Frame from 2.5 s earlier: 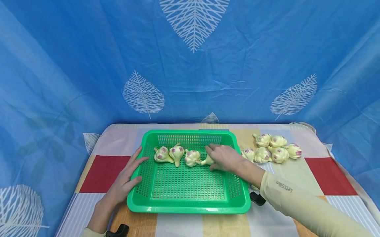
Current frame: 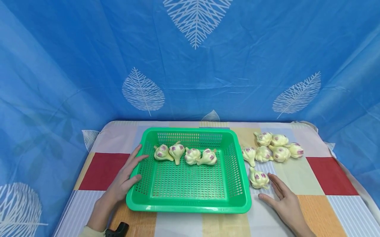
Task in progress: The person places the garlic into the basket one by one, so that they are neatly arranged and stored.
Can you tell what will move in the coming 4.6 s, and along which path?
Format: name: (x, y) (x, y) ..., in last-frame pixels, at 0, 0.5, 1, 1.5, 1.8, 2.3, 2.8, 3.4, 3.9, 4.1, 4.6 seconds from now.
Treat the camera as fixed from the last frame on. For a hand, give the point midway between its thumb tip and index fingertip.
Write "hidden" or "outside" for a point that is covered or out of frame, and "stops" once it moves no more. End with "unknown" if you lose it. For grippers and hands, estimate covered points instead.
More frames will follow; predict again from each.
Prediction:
white garlic bulb with purple streaks: (259, 179) (259, 178) (260, 178) (269, 172) (264, 167) (231, 170) (201, 169) (179, 171) (167, 175) (164, 172) (158, 167)
right hand: (267, 184) (259, 177) (261, 178) (271, 172) (264, 167) (231, 173) (200, 173) (178, 176) (167, 179) (164, 176) (159, 171)

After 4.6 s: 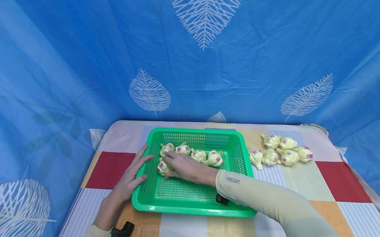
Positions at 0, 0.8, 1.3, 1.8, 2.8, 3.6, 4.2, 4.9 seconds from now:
right hand: (164, 172) (169, 169) (202, 167) (237, 176) (275, 191) (314, 179) (319, 161) (312, 149)

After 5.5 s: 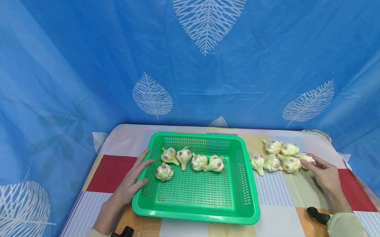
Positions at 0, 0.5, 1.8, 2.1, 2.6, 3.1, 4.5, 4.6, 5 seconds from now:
white garlic bulb with purple streaks: (307, 161) (311, 163) (289, 155) (267, 160) (239, 166) (210, 170) (179, 176) stops
right hand: (309, 159) (316, 161) (295, 153) (272, 157) (241, 163) (210, 167) (176, 176) stops

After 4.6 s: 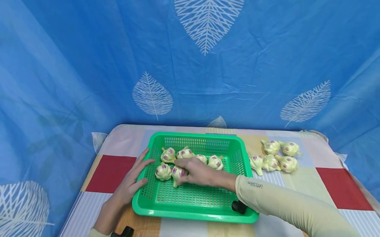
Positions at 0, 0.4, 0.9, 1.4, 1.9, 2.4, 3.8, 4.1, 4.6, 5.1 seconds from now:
right hand: (175, 174) (175, 176) (179, 170) (202, 169) (231, 165) (260, 171) (304, 171) (301, 166) (289, 162) (291, 162)

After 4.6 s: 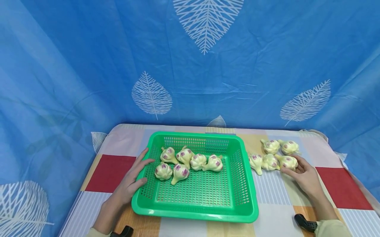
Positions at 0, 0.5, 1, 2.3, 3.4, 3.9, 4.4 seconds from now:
white garlic bulb with purple streaks: (288, 163) (288, 164) (286, 160) (217, 167) (201, 179) stops
right hand: (289, 162) (291, 161) (291, 159) (218, 170) (201, 185) (200, 182) (201, 180)

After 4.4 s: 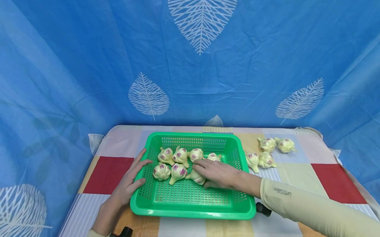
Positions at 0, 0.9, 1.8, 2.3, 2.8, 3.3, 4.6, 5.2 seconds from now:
right hand: (199, 179) (227, 171) (282, 187) (293, 184) (299, 166) (301, 154) (287, 145) (289, 141)

